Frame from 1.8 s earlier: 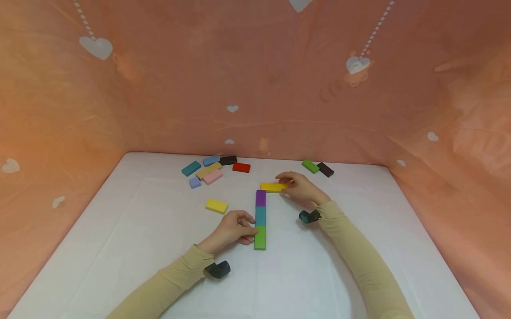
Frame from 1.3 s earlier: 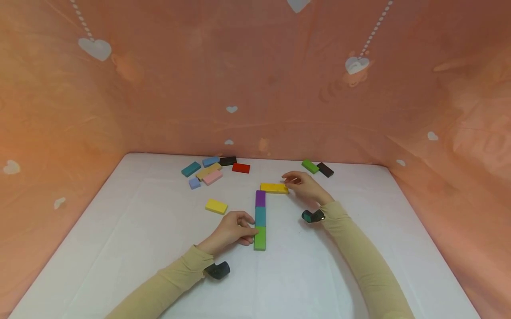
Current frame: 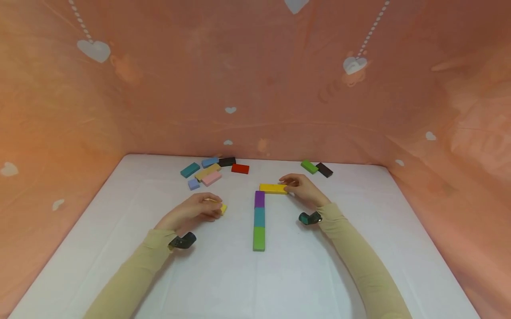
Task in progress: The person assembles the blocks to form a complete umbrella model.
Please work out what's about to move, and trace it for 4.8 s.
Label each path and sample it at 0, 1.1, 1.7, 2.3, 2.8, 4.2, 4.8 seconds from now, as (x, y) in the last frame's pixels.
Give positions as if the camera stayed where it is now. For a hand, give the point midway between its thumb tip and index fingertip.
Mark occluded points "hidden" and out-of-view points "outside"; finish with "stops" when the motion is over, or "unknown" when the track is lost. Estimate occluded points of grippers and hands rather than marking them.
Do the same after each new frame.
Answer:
short yellow block: (220, 208) (234, 181) (234, 176) stops
long natural wood block: (208, 172) (208, 172) (208, 172) (209, 171) (208, 170) (228, 182) (235, 194)
left hand: (218, 205) (226, 172) (197, 164) (199, 172) (200, 172) (222, 185) (230, 196)

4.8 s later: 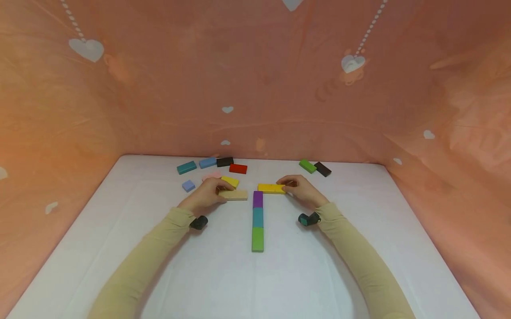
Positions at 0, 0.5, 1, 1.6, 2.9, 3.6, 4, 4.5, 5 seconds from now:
long natural wood block: (233, 195) (232, 185) (237, 186) (241, 186) stops
left hand: (228, 196) (226, 186) (232, 186) (236, 187) (237, 186) (229, 184) stops
right hand: (277, 186) (278, 187) (278, 187) (278, 187) (278, 186) (278, 185) (277, 185) (278, 184) (299, 167)

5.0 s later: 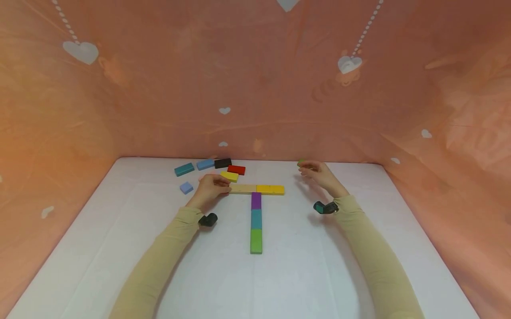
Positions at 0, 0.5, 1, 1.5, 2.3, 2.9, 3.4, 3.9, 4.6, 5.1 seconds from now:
dark brown block: (320, 169) (320, 169) (320, 169) (320, 169) (319, 172) (318, 174) (314, 174) (306, 178) (293, 181) (290, 182)
right hand: (297, 168) (322, 159) (324, 164) (321, 168) (319, 170) (318, 170) (315, 171) (306, 175) (292, 178) (288, 179)

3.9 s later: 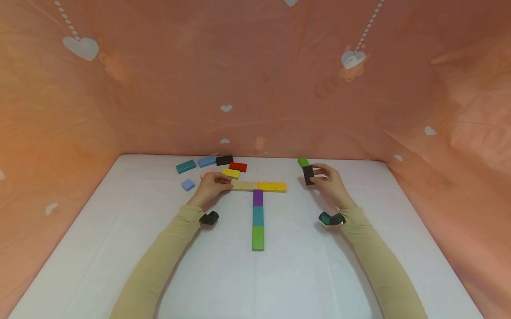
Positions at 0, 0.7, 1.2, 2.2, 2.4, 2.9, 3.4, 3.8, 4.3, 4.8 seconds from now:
dark brown block: (308, 175) (295, 179) (292, 180) stops
right hand: (308, 172) (294, 175) (291, 176) (292, 182) (291, 182) (290, 181) (289, 181) (289, 181) (292, 174) (307, 157)

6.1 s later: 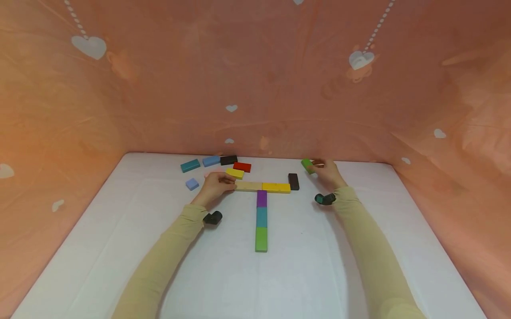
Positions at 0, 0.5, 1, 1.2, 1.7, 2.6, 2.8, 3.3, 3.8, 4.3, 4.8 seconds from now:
green block: (309, 166) (308, 168) (308, 171) (308, 171) (306, 166) (289, 164) (285, 166) stops
right hand: (307, 163) (308, 168) (307, 171) (306, 171) (300, 166) (284, 166) (282, 167) (281, 167) (286, 165) stops

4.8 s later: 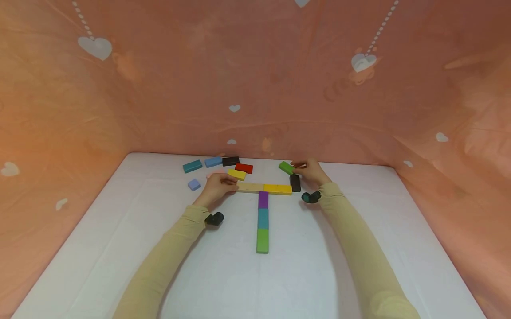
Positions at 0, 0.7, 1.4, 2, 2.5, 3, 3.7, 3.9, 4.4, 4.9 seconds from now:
left hand: (235, 185) (235, 185) (235, 185) (234, 185) (234, 185) (235, 185) (234, 185) (234, 185) (233, 183) (233, 170)
right hand: (289, 168) (289, 169) (288, 169) (288, 169) (288, 168) (292, 165) (297, 176) (296, 179) stops

